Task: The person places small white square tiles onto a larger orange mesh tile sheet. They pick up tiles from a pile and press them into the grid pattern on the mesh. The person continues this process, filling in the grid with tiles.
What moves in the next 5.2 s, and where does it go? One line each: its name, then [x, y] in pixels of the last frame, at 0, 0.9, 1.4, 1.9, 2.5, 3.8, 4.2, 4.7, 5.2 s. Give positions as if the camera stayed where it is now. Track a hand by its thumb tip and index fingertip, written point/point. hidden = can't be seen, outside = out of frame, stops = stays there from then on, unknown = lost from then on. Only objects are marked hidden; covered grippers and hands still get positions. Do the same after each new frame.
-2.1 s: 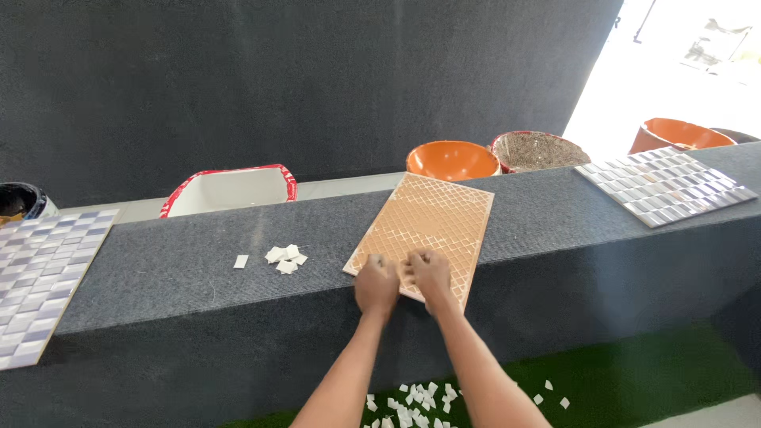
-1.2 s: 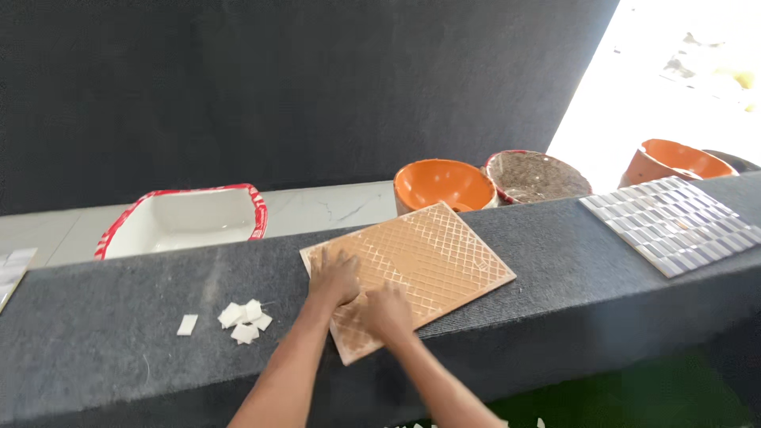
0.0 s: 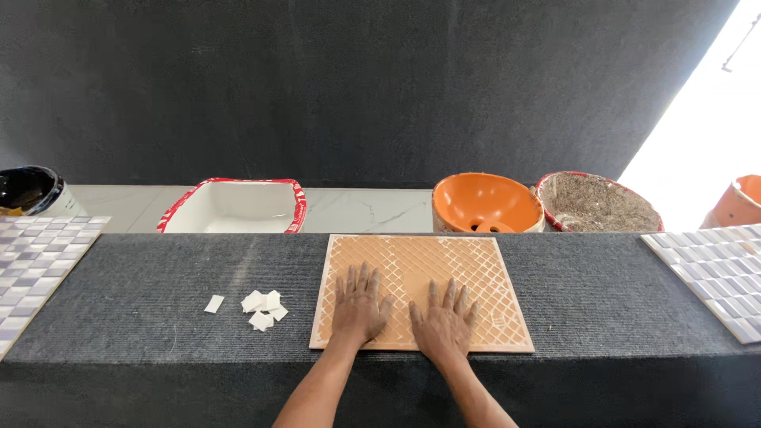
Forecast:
small white square piece: [214, 304] [214, 304] [214, 304] [206, 304] [196, 303] [332, 287] [419, 335] [483, 353] [508, 343]
left hand: [392, 296]/[376, 267] [390, 295]/[375, 268] [357, 289]/[362, 268] [222, 295]/[221, 283] [196, 306]/[197, 306] [332, 296]/[333, 292] [417, 342]/[412, 332] [482, 362]/[477, 354] [510, 344]/[506, 336]
right hand: [412, 303]/[434, 281] [412, 301]/[433, 280] [356, 288]/[368, 272] [236, 295]/[240, 282] [203, 300]/[211, 300] [333, 288]/[342, 285] [426, 322]/[426, 318] [482, 346]/[488, 326] [513, 347]/[511, 339]

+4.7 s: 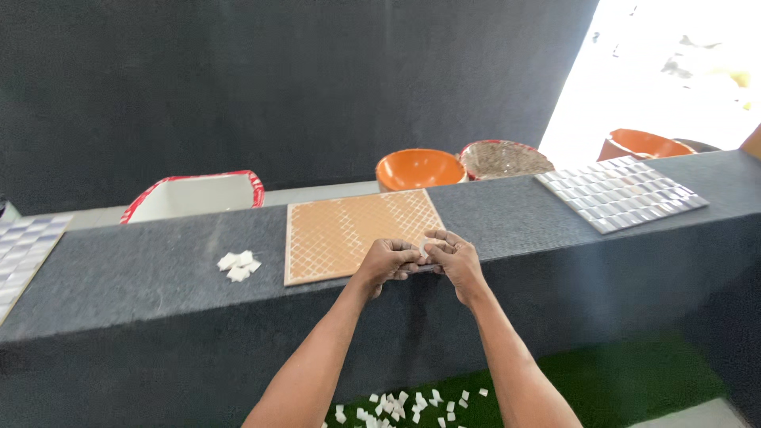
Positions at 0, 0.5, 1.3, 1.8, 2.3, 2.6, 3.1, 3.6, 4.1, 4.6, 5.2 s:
small white square piece: [422, 250] [437, 236] [461, 246] [463, 250] [473, 253] [486, 253] [462, 251] [442, 244] [449, 244] [452, 248] [414, 228]
left hand: [421, 255]/[419, 254] [439, 239]/[437, 237] [463, 255]/[461, 251] [459, 257]/[459, 254] [458, 260]/[458, 258] [459, 257]/[459, 255] [441, 271]/[441, 266] [432, 253]/[431, 253] [440, 238]/[437, 245] [441, 239]/[436, 247] [401, 223]/[398, 232]
right hand: [421, 246]/[425, 235] [439, 237]/[439, 235] [468, 251]/[465, 250] [467, 251]/[465, 251] [479, 253]/[479, 256] [497, 255]/[492, 258] [472, 251]/[468, 253] [452, 241]/[451, 243] [458, 239]/[462, 243] [459, 243]/[464, 246] [423, 224]/[427, 228]

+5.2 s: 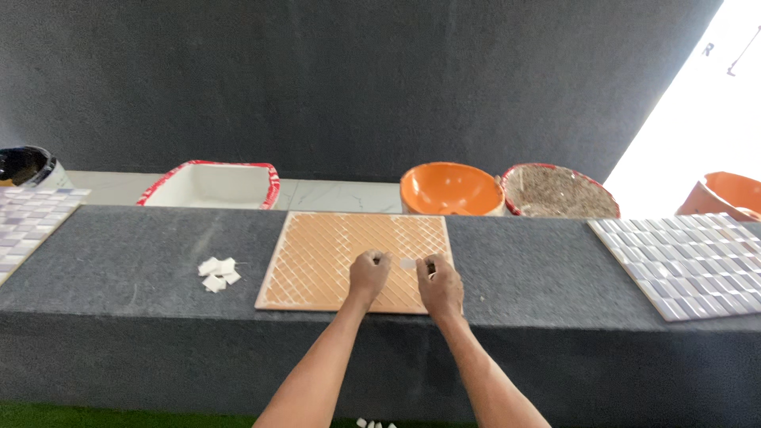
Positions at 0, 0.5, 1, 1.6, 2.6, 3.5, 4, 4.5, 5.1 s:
small white square piece: [408, 264] [359, 253] [351, 245] [359, 250] stops
left hand: [393, 256]/[390, 264] [347, 244]/[348, 248] [356, 252]/[355, 241] [363, 262]/[360, 250] [362, 261]/[359, 248] [357, 252]/[358, 248] [360, 255]/[358, 247] [358, 247]/[358, 244] [362, 259]/[361, 245]
right hand: [419, 261]/[424, 266] [367, 246]/[375, 255] [355, 240]/[376, 241] [359, 240]/[377, 241] [365, 243]/[378, 246] [365, 245]/[379, 246] [372, 245]/[379, 247] [361, 242]/[377, 244] [361, 256]/[378, 244]

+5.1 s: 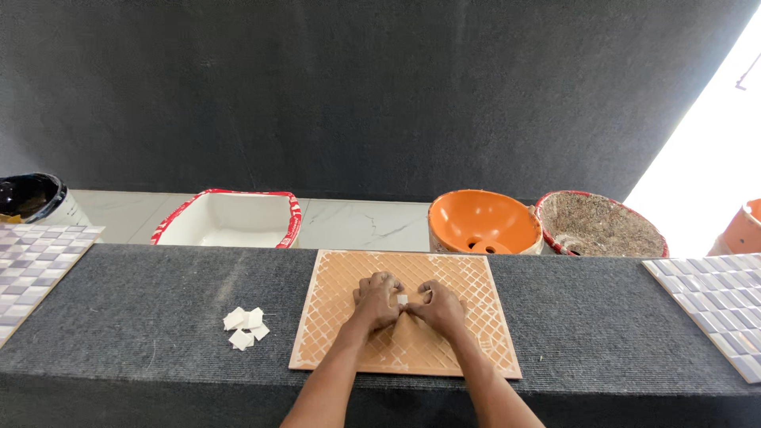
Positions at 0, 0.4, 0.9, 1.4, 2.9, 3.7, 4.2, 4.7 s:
left hand: [403, 307]/[401, 291] [396, 303]/[401, 292] [399, 306]/[401, 291] [390, 294]/[398, 287] [399, 300]/[401, 287] [399, 294]/[400, 288] [402, 300]/[401, 284] [402, 299]/[401, 286]

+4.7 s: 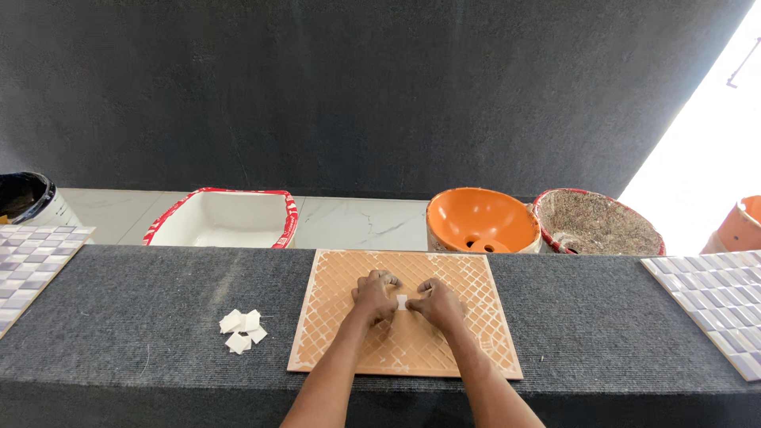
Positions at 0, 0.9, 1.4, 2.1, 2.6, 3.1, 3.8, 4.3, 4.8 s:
small white square piece: hidden hidden hidden hidden hidden hidden [226, 321] [224, 300] [302, 305]
left hand: [401, 300]/[400, 286] [399, 298]/[400, 286] [399, 305]/[402, 286] [397, 294]/[403, 285] [393, 292]/[395, 286] [277, 302]/[291, 290] [219, 325]/[222, 322] [219, 302]/[226, 306] [298, 298]/[303, 299]
right hand: [404, 305]/[422, 291] [403, 293]/[418, 294] [402, 307]/[423, 292] [402, 295]/[418, 293] [389, 289]/[398, 288] [285, 298]/[291, 293] [241, 322]/[245, 315] [238, 304]/[243, 301] [302, 309]/[310, 289]

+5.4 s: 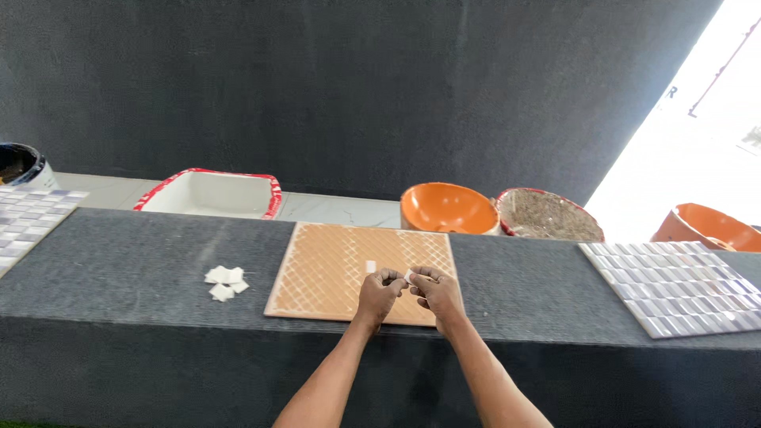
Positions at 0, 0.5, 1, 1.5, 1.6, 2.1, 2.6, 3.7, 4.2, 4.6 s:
small white square piece: [407, 278] [449, 287] [441, 282] [449, 287] [450, 288] [453, 296] [456, 301] [454, 312] stops
left hand: [405, 281]/[405, 282] [447, 290]/[446, 292] [440, 285]/[440, 284] [447, 286]/[445, 288] [448, 290]/[446, 291] [443, 301]/[441, 303] [441, 328]/[440, 325] [460, 324]/[451, 312] stops
right hand: [409, 276]/[412, 271] [451, 286]/[451, 281] [440, 277]/[443, 277] [452, 284]/[449, 283] [452, 285]/[449, 285] [459, 293]/[457, 294] [461, 298]/[459, 296] [457, 308]/[460, 302] [464, 312]/[464, 306] [467, 314]/[466, 307]

